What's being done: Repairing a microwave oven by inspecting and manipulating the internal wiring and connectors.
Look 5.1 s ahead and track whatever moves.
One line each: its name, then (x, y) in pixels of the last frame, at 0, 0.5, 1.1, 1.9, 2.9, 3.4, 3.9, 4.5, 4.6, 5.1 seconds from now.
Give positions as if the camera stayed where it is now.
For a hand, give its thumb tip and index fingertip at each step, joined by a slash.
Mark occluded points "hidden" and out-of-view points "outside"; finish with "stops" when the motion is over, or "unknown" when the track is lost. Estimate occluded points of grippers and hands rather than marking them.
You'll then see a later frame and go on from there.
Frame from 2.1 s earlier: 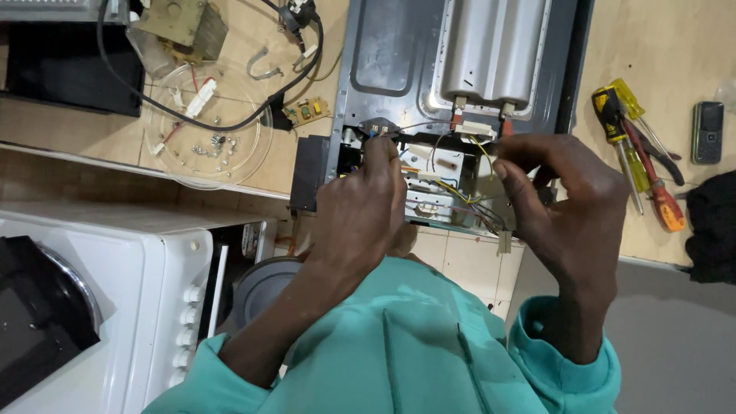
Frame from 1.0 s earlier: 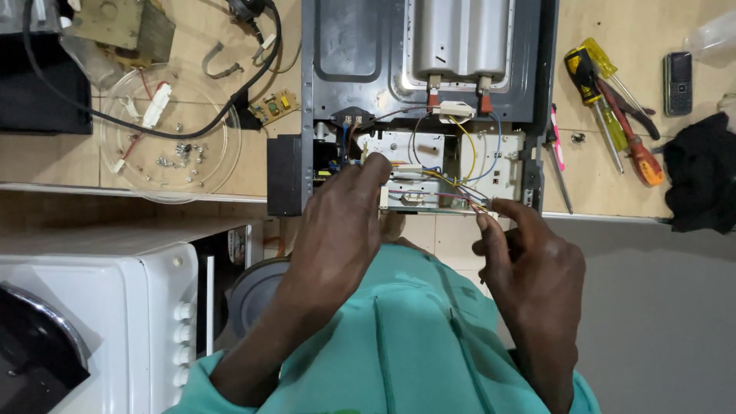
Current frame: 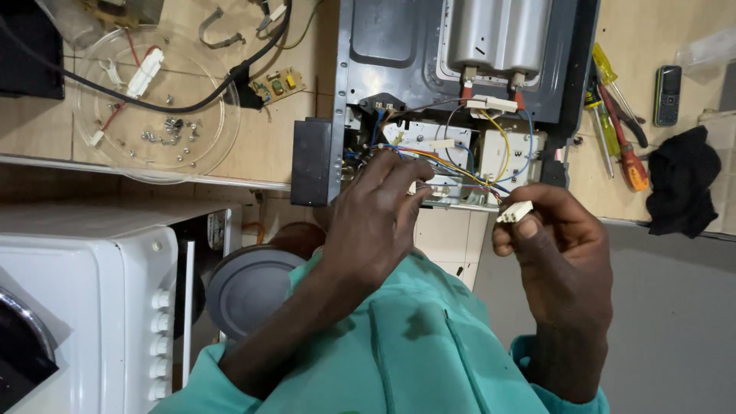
wide white multi-pin connector: (515, 212) (488, 210) (510, 228) stops
small white socket connector: (412, 187) (414, 176) (377, 205) (420, 202) (445, 182) (440, 186) (439, 183) (431, 185) (431, 185) (439, 188)
left hand: (422, 191)/(432, 175) (419, 194)/(426, 154) (381, 209)/(393, 182) (426, 218)/(418, 192) (440, 185)/(436, 161) (438, 190)/(436, 162) (436, 191)/(435, 161) (433, 189)/(433, 162) (429, 189)/(433, 161) (438, 196)/(445, 177)
right hand: (521, 222)/(512, 197) (487, 219)/(492, 203) (515, 231)/(511, 193) (473, 187)/(473, 162) (469, 198)/(466, 183) (467, 193)/(464, 185) (476, 196)/(467, 182) (469, 196)/(459, 187) (468, 191)/(451, 191) (580, 159)/(590, 129)

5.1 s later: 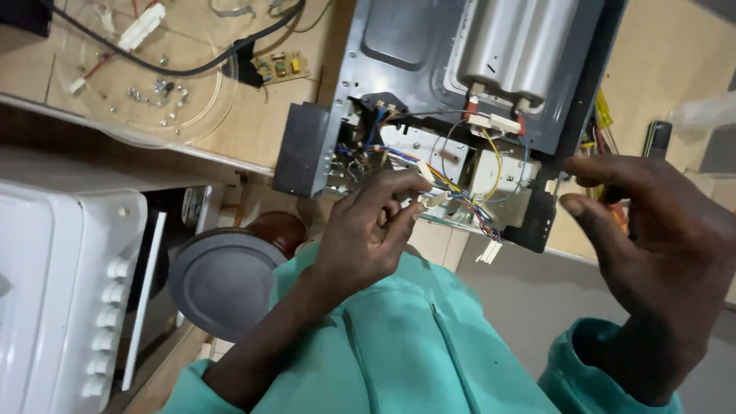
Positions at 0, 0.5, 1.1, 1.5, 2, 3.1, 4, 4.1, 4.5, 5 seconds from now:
small white socket connector: (419, 200) (433, 198) (450, 191) (458, 204) (483, 213) (473, 215) hidden hidden hidden hidden
left hand: (416, 207)/(426, 190) (439, 206)/(446, 190) (445, 202)/(447, 185) (452, 213)/(454, 197) (488, 221)/(479, 208) (473, 221)/(464, 213) (439, 206)/(434, 204) (436, 208)/(433, 204) (443, 203)/(450, 195) (442, 207)/(451, 193)
right hand: (561, 194)/(575, 165) (590, 211)/(595, 202) (596, 210)/(592, 204) (577, 214)/(581, 209) (485, 211)/(484, 201) (487, 217)/(469, 204) (450, 213)/(447, 198) (447, 216)/(449, 200) (458, 211)/(456, 207) (455, 212)/(454, 207)

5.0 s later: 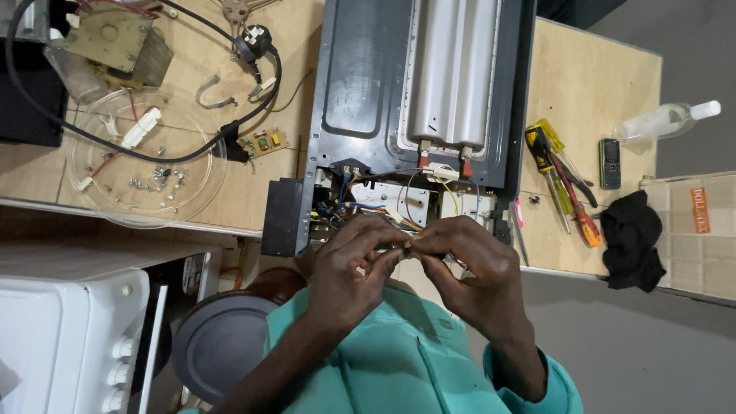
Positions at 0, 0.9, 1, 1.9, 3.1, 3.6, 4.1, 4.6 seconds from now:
left hand: (405, 246)/(411, 234) (388, 249)/(407, 234) (388, 249)/(406, 233) (394, 248)/(401, 229) (385, 247)/(380, 245) (387, 247)/(379, 241) (374, 250)/(379, 241) (383, 248)/(374, 241)
right hand: (416, 249)/(413, 246) (410, 256)/(406, 249) (408, 259)/(405, 252) (411, 253)/(411, 253) (415, 236)/(418, 233) (409, 233)/(420, 241) (392, 243)/(416, 241) (399, 243)/(415, 246)

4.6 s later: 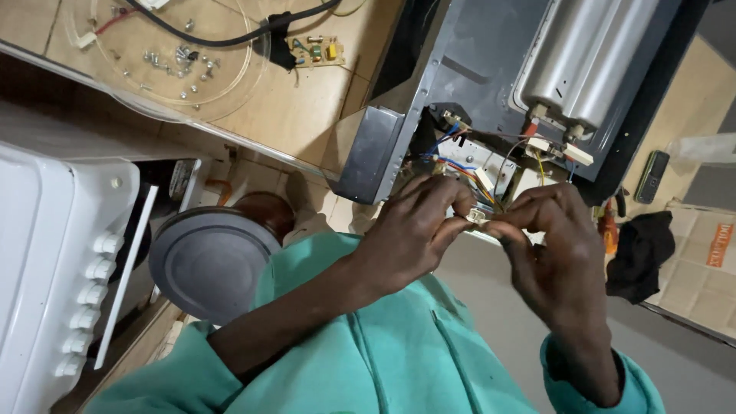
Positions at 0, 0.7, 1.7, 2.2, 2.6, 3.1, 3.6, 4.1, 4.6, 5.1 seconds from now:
slim white two-pin plug: (489, 223) (522, 217) (488, 221) (495, 224) (501, 227) (508, 231) (543, 240) (539, 238) (535, 236) (530, 230)
left hand: (463, 221)/(463, 213) (469, 223)/(459, 219) (466, 222)/(460, 214) (460, 219)/(461, 215) (458, 221)/(457, 217) (469, 225)/(465, 219) (508, 244)/(526, 214) (527, 238)/(543, 212) (533, 238)/(542, 232) (544, 233)/(540, 226)
right hand: (491, 222)/(506, 229) (535, 203)/(509, 214) (502, 213)/(508, 219) (480, 225)/(505, 224) (482, 223)/(506, 226) (520, 226)/(525, 231) (546, 257)/(562, 219) (584, 246)/(600, 226) (541, 229)/(536, 224) (550, 230)/(535, 220)

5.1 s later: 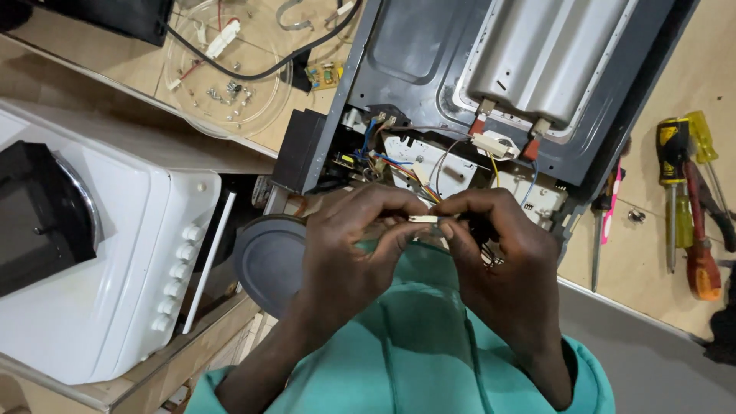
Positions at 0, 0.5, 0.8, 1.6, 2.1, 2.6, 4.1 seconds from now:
slim white two-pin plug: (423, 219) (433, 227) (433, 230) (429, 228) (427, 224) (436, 231) (438, 252)
left hand: (428, 220)/(424, 213) (442, 227)/(445, 220) (430, 223)/(444, 221) (423, 221)/(438, 215) (426, 229)/(425, 213) (436, 235)/(423, 220) (383, 237)/(385, 221)
right hand: (447, 220)/(449, 213) (446, 223)/(446, 213) (441, 222)/(446, 212) (437, 222)/(440, 210) (433, 232)/(437, 214) (438, 235)/(439, 219) (449, 232)/(431, 252)

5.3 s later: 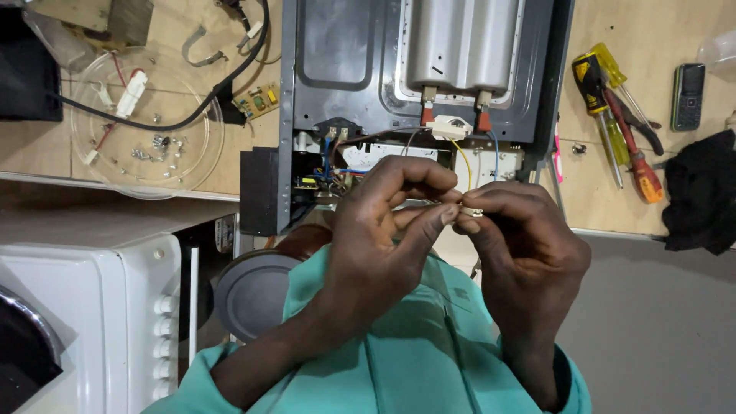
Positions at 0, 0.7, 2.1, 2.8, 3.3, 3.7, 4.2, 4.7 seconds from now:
slim white two-pin plug: (471, 212) (489, 197) (468, 127) (463, 132) hidden hidden hidden hidden
brown wire with white terminal sleeve: (446, 129) (446, 129) (444, 111) (449, 117) (447, 118) (450, 136) (440, 130) (436, 122)
left hand: (449, 207)/(449, 187) (437, 186)/(444, 169) (423, 155)/(467, 121) (423, 147)/(459, 137) (432, 138)/(466, 134) (414, 174)/(447, 124) (433, 138)/(436, 116) (417, 137)/(426, 141)
right hand: (463, 209)/(473, 202) (488, 198)/(495, 190) (498, 157)/(486, 129) (506, 155)/(487, 130) (518, 164)/(480, 128) (534, 119)/(536, 108) (501, 136)/(510, 120) (488, 144)/(492, 121)

